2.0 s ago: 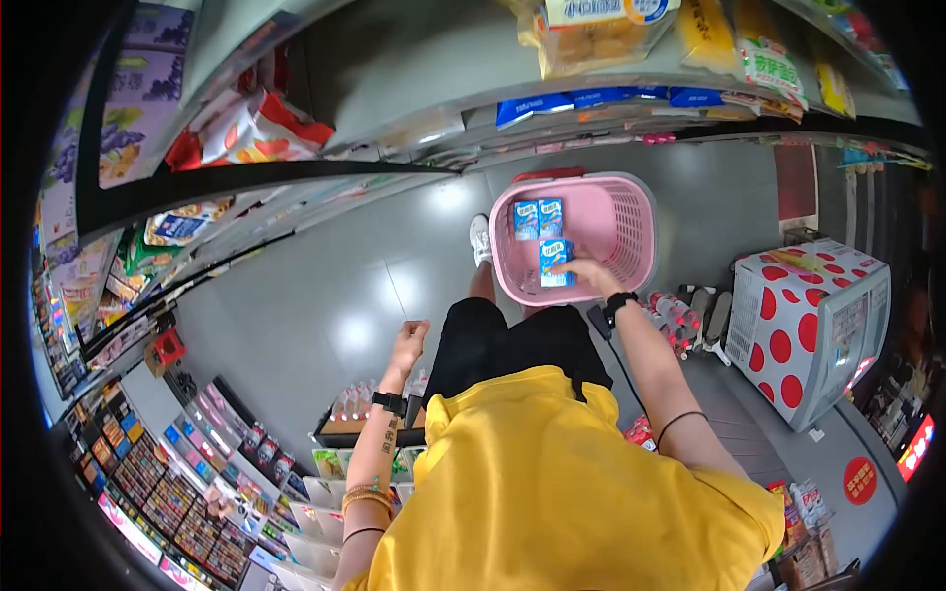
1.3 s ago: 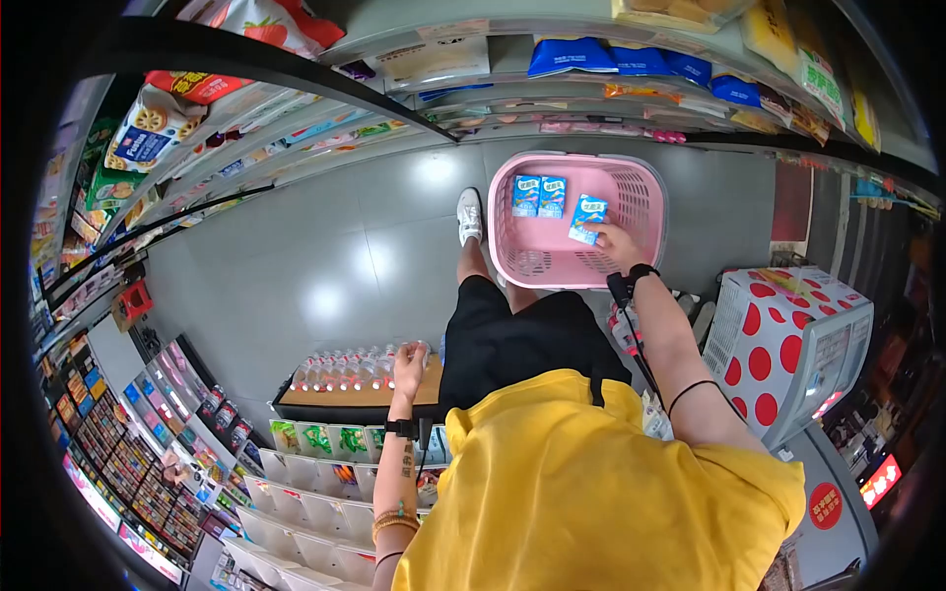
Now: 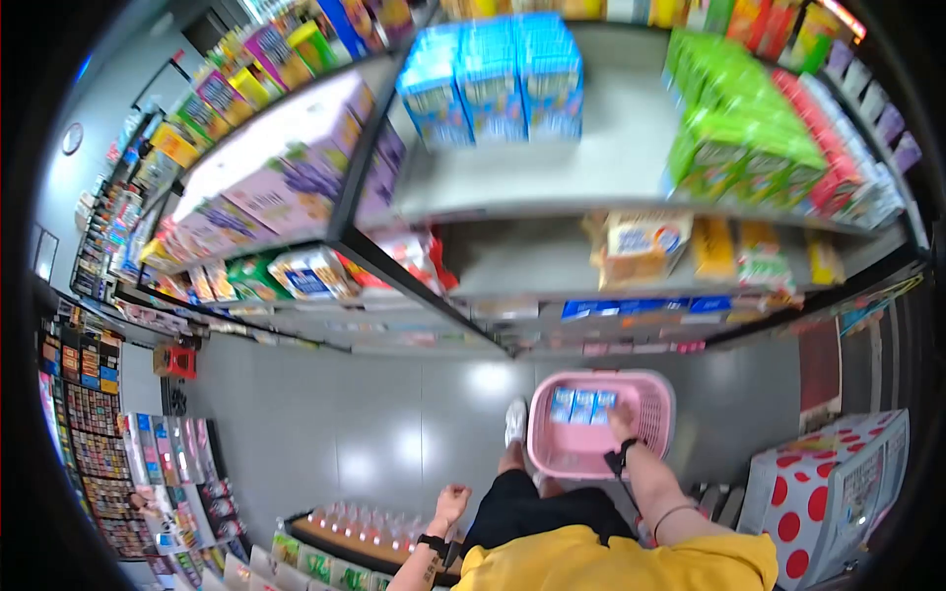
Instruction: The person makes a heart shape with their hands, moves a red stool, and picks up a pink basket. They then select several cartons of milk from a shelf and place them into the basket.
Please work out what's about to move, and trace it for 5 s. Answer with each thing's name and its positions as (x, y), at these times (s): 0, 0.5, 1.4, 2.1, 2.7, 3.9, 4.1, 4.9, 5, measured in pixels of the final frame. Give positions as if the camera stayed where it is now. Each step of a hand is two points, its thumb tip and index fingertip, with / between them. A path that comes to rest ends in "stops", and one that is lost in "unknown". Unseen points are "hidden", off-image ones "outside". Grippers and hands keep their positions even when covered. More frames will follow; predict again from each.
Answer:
pair of blue milk cartons: (435, 108) (435, 108) (435, 108) (435, 108) (438, 121) (439, 113) (436, 109) (472, 102) (475, 99)
left hand: (470, 489)/(462, 488) (528, 460)/(521, 446) outside (427, 96)/(452, 38) (447, 121)/(454, 79) (457, 113)/(470, 69) (450, 122)/(473, 68) (423, 130)/(447, 51) (420, 149)/(450, 50)
right hand: (604, 407)/(623, 401) (606, 466)/(606, 463) (626, 467)/(628, 459) (641, 476)/(641, 472) (645, 478)/(645, 473) (650, 488)/(648, 484) (650, 494)/(646, 491) unknown

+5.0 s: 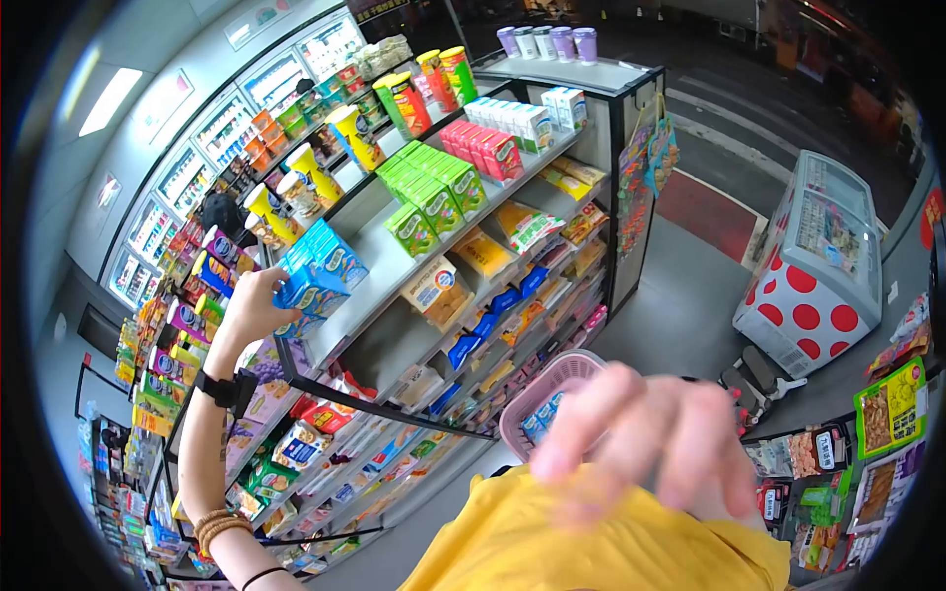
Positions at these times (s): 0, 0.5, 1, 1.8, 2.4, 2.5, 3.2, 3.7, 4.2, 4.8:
pair of blue milk cartons: (303, 293) (465, 415) (525, 437) (556, 423) (551, 407) (551, 405) (539, 406) (535, 410) (534, 408) (527, 426)
left hand: (296, 316)/(286, 283) (447, 433)/(450, 404) (511, 456)/(521, 423) (551, 429)/(534, 393) (545, 431)/(531, 382) (538, 433)/(525, 379) (542, 428)/(531, 371) (537, 430)/(525, 377) (544, 436)/(524, 372) (530, 440)/(528, 390)
right hand: (747, 498)/(650, 501) (766, 553)/(703, 556) (578, 437)/(518, 392) (585, 418)/(558, 410) (579, 397)/(555, 390) (574, 395)/(556, 386) (553, 407)/(533, 393) (540, 417)/(526, 396) (543, 411)/(525, 394) (554, 428)/(519, 412)

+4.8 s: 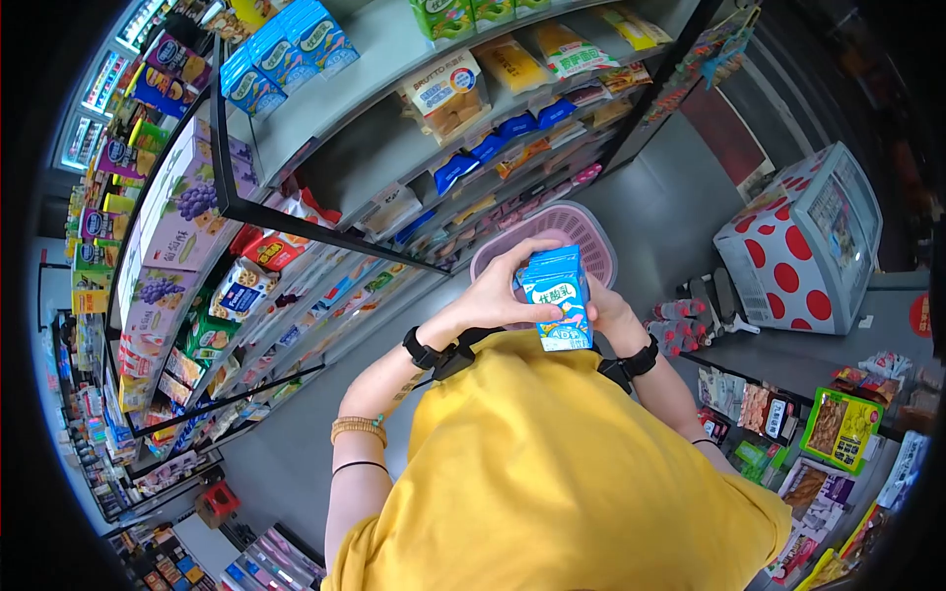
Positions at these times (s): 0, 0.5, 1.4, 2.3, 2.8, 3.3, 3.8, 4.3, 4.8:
pair of blue milk cartons: (557, 298) (506, 280) (559, 266) (555, 245) stops
left hand: (559, 319)/(561, 248) (510, 289)/(491, 242) (462, 433)/(459, 438) (496, 450)/(494, 454) (511, 457)/(510, 460) (503, 448)/(502, 452) (499, 450)/(497, 453) (493, 449)/(491, 453) (483, 412)/(477, 415)
right hand: (595, 311)/(538, 272) (522, 315)/(511, 260) (560, 272)/(562, 273) (558, 253)/(559, 251) (561, 261)/(559, 257) (560, 261)/(560, 251) (557, 257)/(558, 248) (557, 257)/(559, 251) (567, 280)/(564, 283)

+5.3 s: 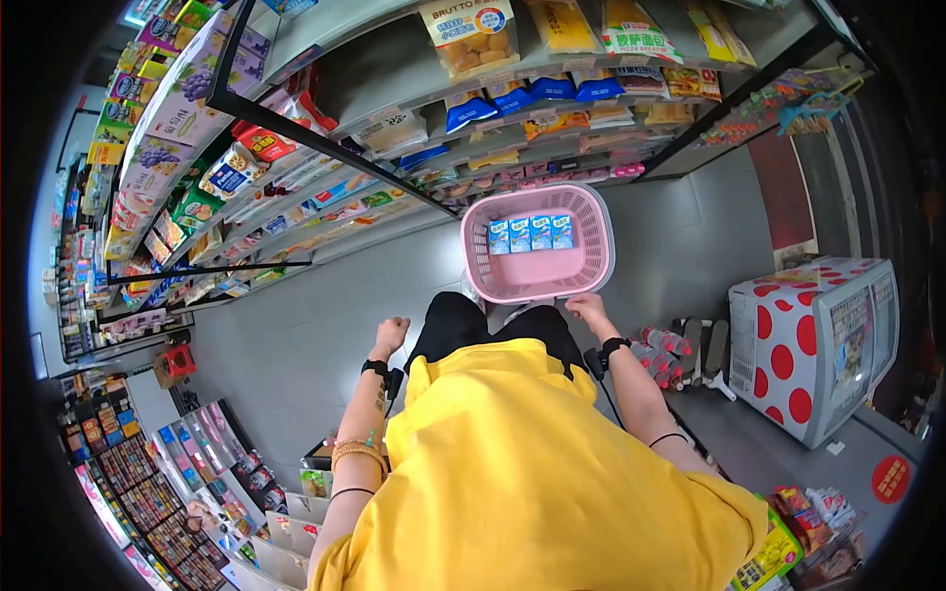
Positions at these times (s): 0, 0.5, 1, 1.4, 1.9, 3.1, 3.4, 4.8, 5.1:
left hand: (408, 320)/(404, 329) (391, 305)/(385, 311) (382, 295)/(386, 294) (374, 314)/(376, 310) (375, 310)/(380, 303) (383, 303)/(385, 302) (384, 292)/(389, 298) (387, 295)/(387, 316) (389, 297)/(386, 312)
right hand: (566, 305)/(568, 303) (561, 368)/(564, 367) (540, 391)/(541, 391) (552, 331)/(554, 330) (553, 362)/(554, 361) (545, 358)/(548, 356) (547, 358)/(549, 357) (541, 370)/(543, 365) (539, 372)/(541, 370)

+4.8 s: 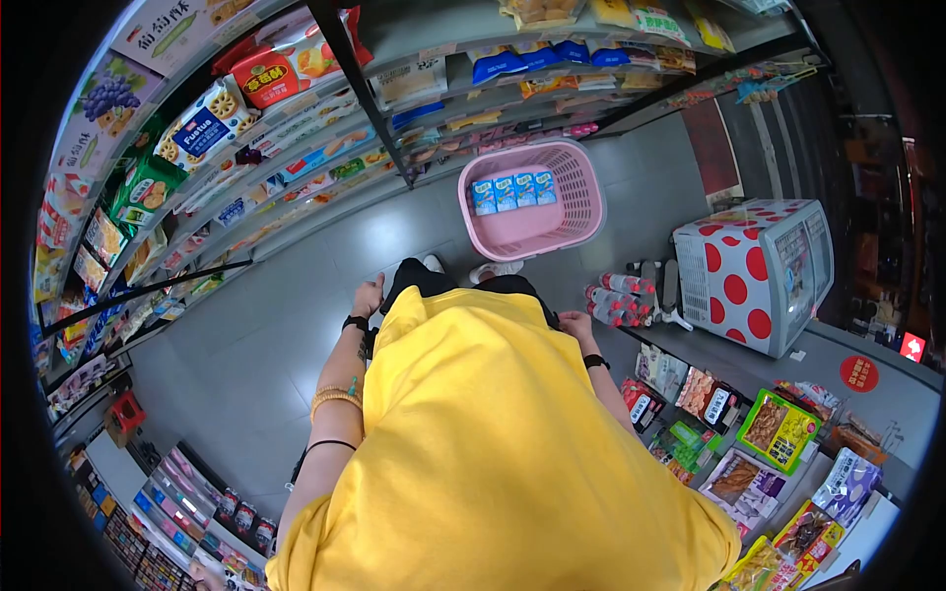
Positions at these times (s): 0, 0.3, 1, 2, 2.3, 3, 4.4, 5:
left hand: (382, 272)/(381, 296) (384, 274)/(379, 293) (383, 276)/(379, 290) (387, 285)/(383, 291) (388, 285)/(384, 291) (388, 285)/(383, 291) (384, 293)/(378, 294) (372, 278)/(373, 279)

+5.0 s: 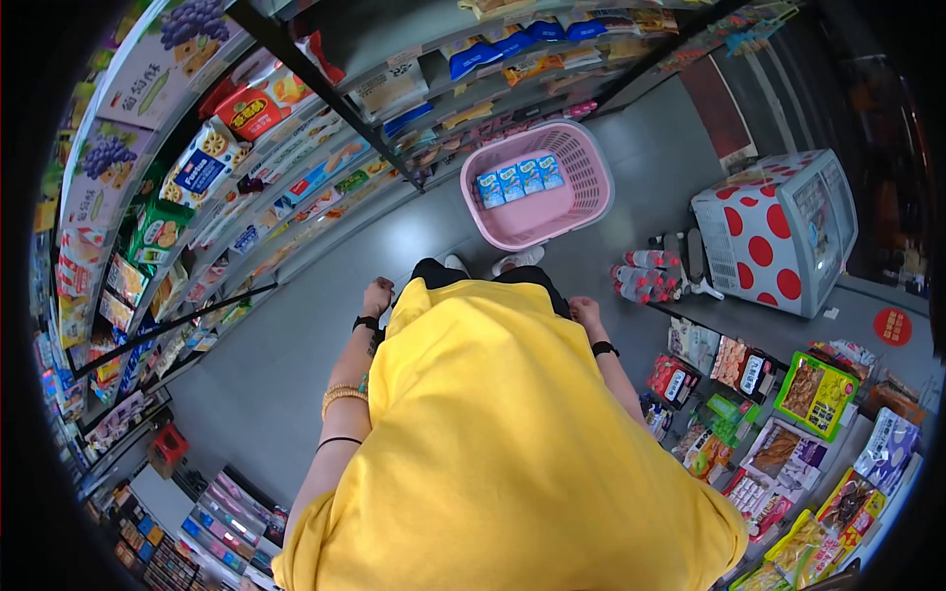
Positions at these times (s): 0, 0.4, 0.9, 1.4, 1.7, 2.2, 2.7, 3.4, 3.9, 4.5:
left hand: (389, 283)/(390, 284) (390, 253)/(390, 254) (404, 247)/(402, 257) (396, 306)/(394, 313) (402, 302)/(400, 307) (414, 290)/(411, 294) (427, 296)/(424, 303) (425, 289)/(421, 295) (409, 309)/(405, 315) (402, 295)/(402, 301)
right hand: (570, 300)/(569, 299) (568, 309)/(565, 309) (575, 322)/(574, 315) (582, 335)/(584, 331) (594, 346)/(595, 342) (599, 325)/(600, 320) (615, 291)/(615, 290) (604, 293)/(603, 291) (599, 275)/(597, 276) (592, 273)/(590, 274)

